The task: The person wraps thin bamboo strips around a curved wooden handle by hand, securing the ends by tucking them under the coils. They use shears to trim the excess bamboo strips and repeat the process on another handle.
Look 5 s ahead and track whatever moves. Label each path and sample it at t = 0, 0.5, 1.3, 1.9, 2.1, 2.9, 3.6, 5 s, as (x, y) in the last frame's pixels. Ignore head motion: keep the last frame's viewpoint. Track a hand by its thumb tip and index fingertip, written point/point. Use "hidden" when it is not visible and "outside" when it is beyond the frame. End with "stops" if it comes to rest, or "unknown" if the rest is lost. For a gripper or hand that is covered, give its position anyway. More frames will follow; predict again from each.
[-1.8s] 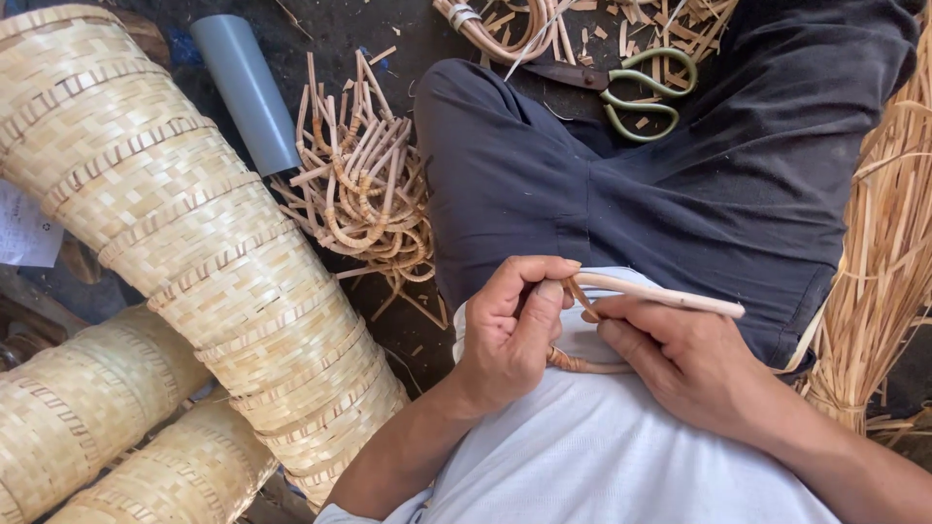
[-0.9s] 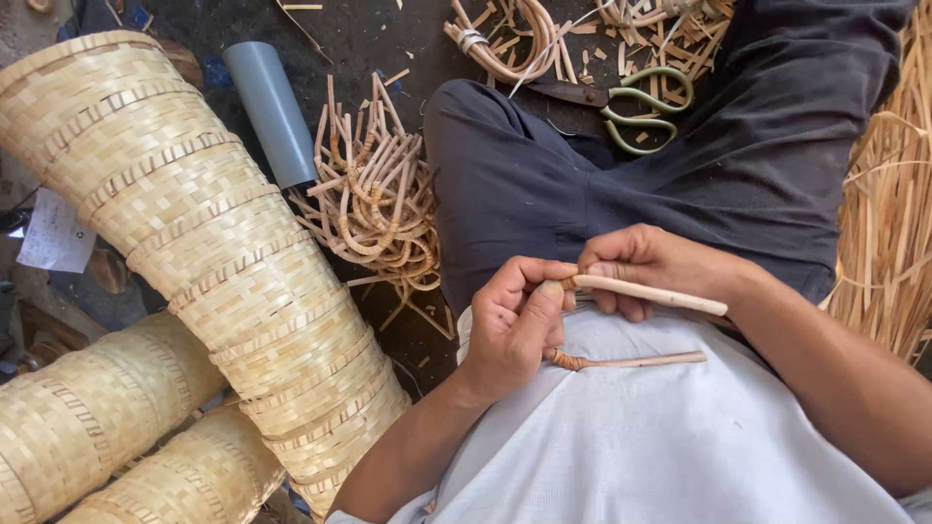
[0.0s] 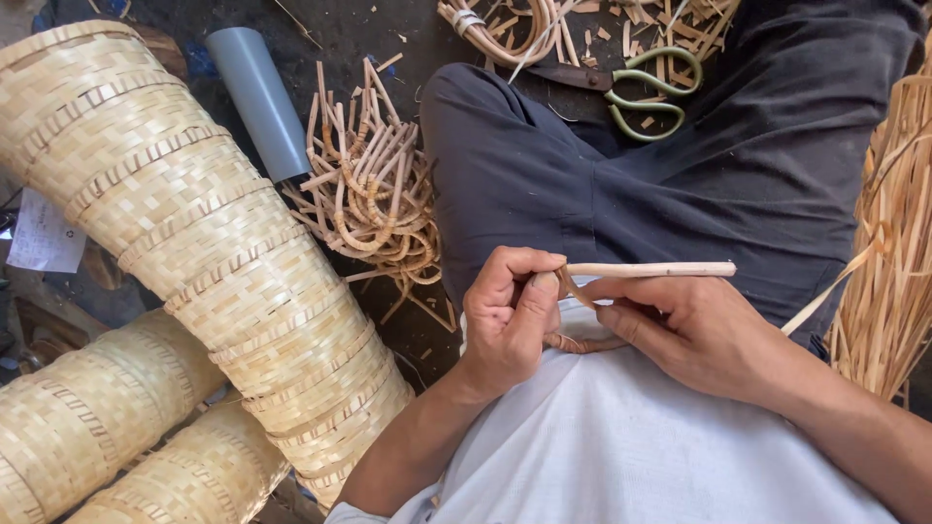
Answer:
curved wooden handle: (574, 271) (563, 271) (572, 285) (573, 295) (574, 273) (562, 284) (566, 301) (566, 282)
thin bamboo strip: (582, 298) (581, 293) (597, 298) (582, 298) (574, 323) (569, 288) (574, 304) (573, 313)
left hand: (548, 280)/(555, 266) (535, 278)/(546, 266) (550, 285)/(564, 278) (558, 292)/(572, 283) (551, 280)/(570, 270) (538, 283)/(556, 274) (553, 294)/(563, 284) (541, 285)/(554, 277)
right hand: (604, 313)/(587, 289) (606, 327)/(602, 301) (614, 324)/(605, 335) (624, 336)/(605, 309) (612, 382)/(595, 356) (603, 294)/(584, 302) (601, 347)/(594, 318) (608, 340)/(595, 322)

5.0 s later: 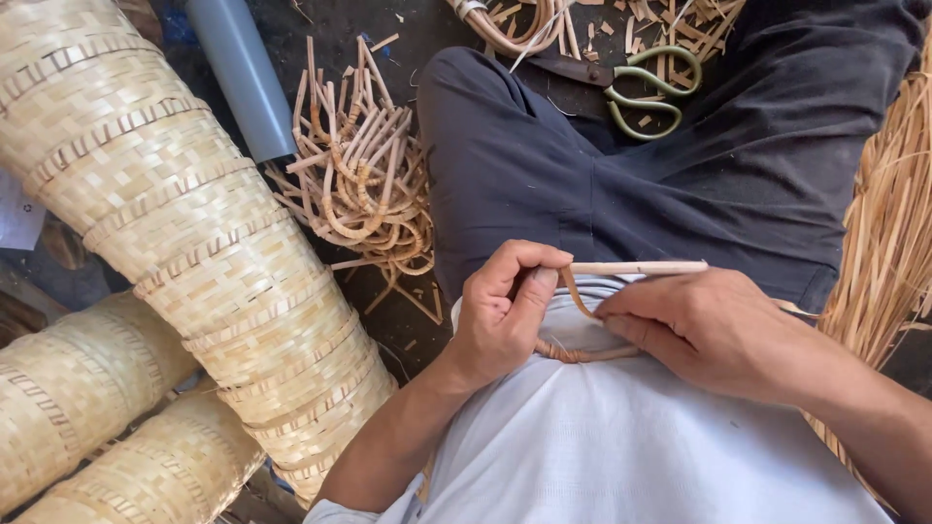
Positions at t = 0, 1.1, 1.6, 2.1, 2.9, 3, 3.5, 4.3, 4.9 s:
curved wooden handle: (577, 269) (570, 278) (642, 356) (587, 268) (568, 269) (558, 270) (521, 247) (491, 205) (460, 173)
thin bamboo strip: (580, 301) (576, 304) (669, 283) (857, 306) (844, 242) (861, 199) (676, 143) (667, 152) (745, 122)
green-handled scissors: (615, 82) (615, 82) (615, 82) (615, 82) (615, 82) (615, 82) (615, 82) (631, 118) (686, 296)
left hand: (550, 270)/(565, 263) (549, 282)/(564, 274) (618, 364)/(618, 354) (620, 313)/(621, 309) (552, 244)/(557, 228) (542, 235)/(548, 225) (496, 212)/(502, 211) (458, 174)/(464, 167) (427, 150)/(429, 135)
right hand: (614, 330)/(601, 312) (607, 332)/(596, 311) (667, 273)/(652, 263) (676, 407)/(675, 376) (651, 299)/(653, 274) (660, 247)/(664, 224) (671, 168)/(670, 139) (680, 129)/(685, 124) (682, 333)/(691, 287)

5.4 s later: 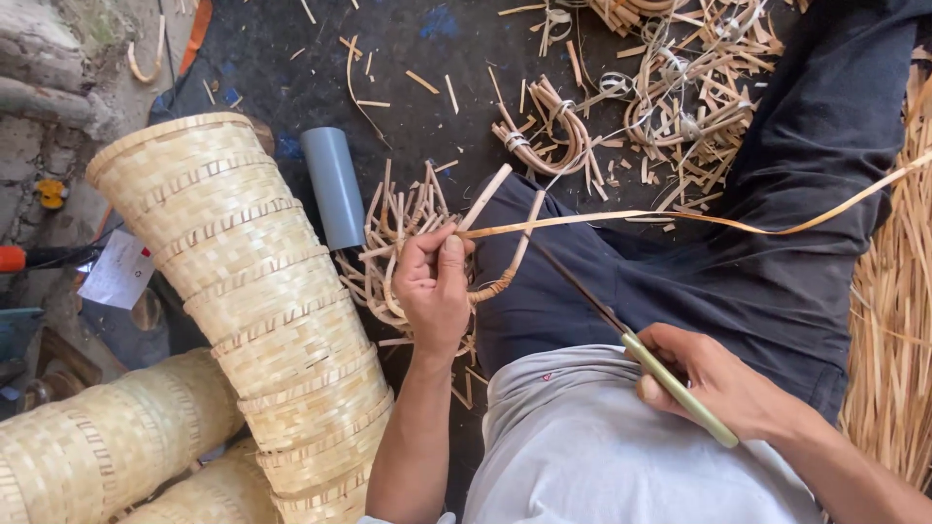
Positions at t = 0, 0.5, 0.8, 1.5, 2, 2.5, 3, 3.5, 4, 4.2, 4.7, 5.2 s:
curved wooden handle: (486, 255) (491, 263) (491, 264) (563, 332) (573, 340) (588, 332) (580, 325) (579, 322) (582, 332) stops
thin bamboo strip: (699, 217) (702, 215) (732, 179) stops
green-handled scissors: (631, 339) (621, 325) (630, 323) (627, 212) (624, 198) stops
left hand: (454, 240)/(455, 230) (466, 250)/(469, 240) (467, 247)/(470, 238) (548, 302)/(556, 297) (577, 317)/(579, 309) (576, 305)/(586, 299) (584, 291)/(593, 287) (577, 303)/(581, 299) (570, 311)/(574, 306) stops
right hand: (633, 386)/(632, 367) (620, 371)/(623, 355) (625, 358)/(628, 345) (628, 241)/(649, 221) (593, 313)/(592, 302) (596, 275)/(601, 263) (586, 325)/(578, 293) (588, 311)/(587, 297) (601, 313)/(597, 314) (601, 303)/(601, 309) (594, 310)/(595, 302) (602, 311)/(594, 298)

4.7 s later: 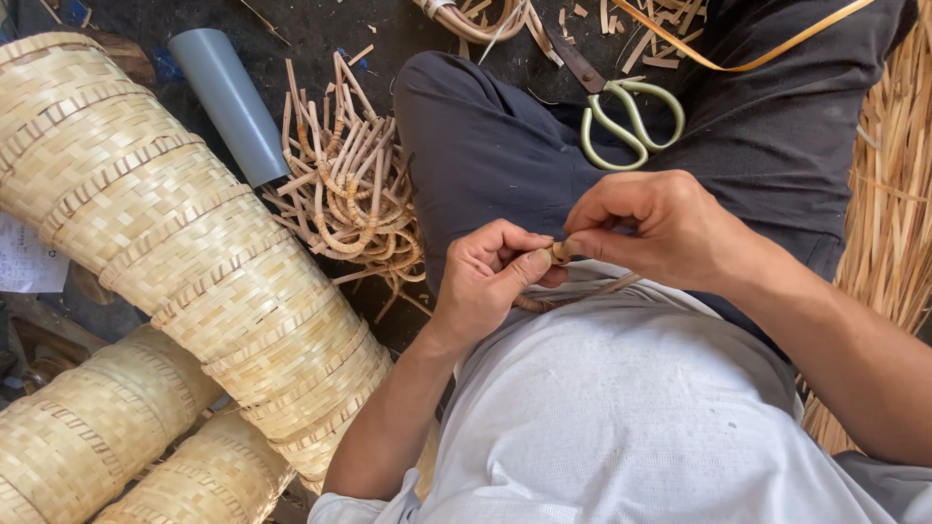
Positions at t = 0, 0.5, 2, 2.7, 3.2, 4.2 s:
curved wooden handle: (559, 274) (560, 274) (560, 271) (554, 272) (566, 266) (548, 252)
left hand: (544, 250)/(551, 245) (545, 255)/(552, 248) (545, 249)/(548, 250) (544, 250)/(548, 249) (548, 266)/(564, 248) (521, 244)/(537, 232)
right hand: (576, 244)/(576, 234) (584, 247)/(574, 231) (572, 266)/(557, 249) (559, 263)/(557, 250) (569, 281)/(580, 274) (558, 256)/(556, 249)

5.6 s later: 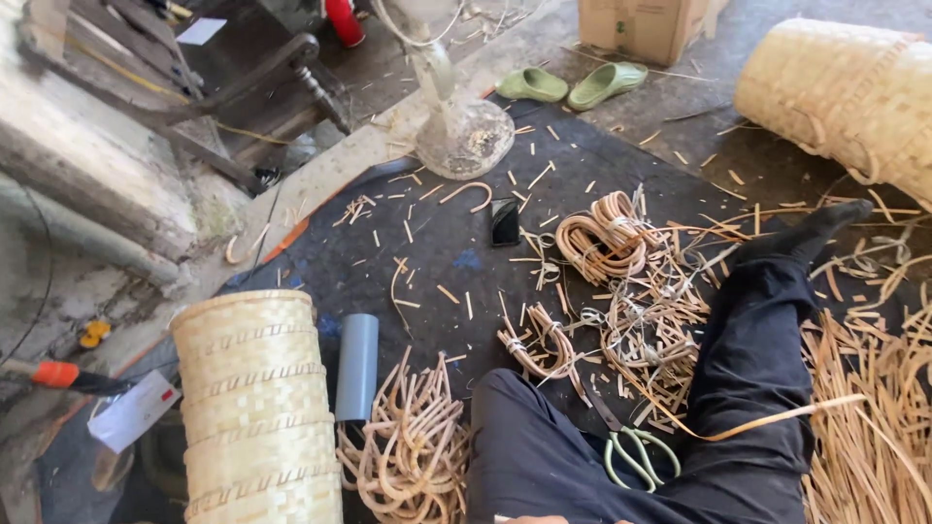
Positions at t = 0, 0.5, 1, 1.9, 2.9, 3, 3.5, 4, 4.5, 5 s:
curved wooden handle: hidden hidden hidden outside outside outside outside outside (585, 491) (539, 474)

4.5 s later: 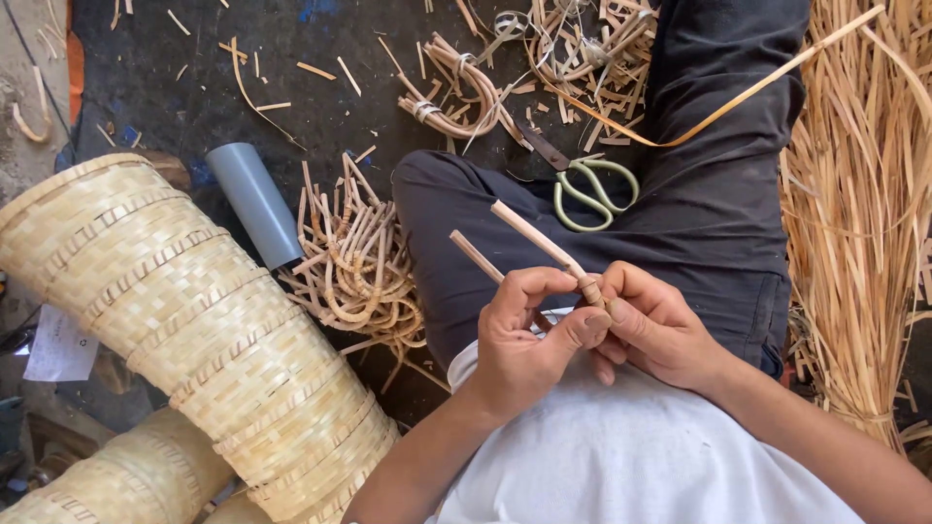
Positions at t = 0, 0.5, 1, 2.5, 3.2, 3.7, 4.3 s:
curved wooden handle: (582, 288) (527, 276) (463, 270) (470, 297) (594, 245) (707, 226) (739, 247)
red-handled pruning shears: hidden hidden hidden hidden (910, 423) (775, 363) (829, 373)
left hand: (591, 321)/(570, 289) (502, 278)/(497, 268) (382, 256)/(418, 280) (459, 307)/(468, 296) (582, 237)/(588, 240) (688, 264)/(691, 239) (719, 298)/(722, 263)
right hand: (617, 301)/(609, 313) (535, 313)/(542, 311) (448, 327)/(451, 321) (512, 308)/(519, 299) (818, 311)/(815, 315) (740, 372)/(784, 372) (792, 399)/(783, 369)

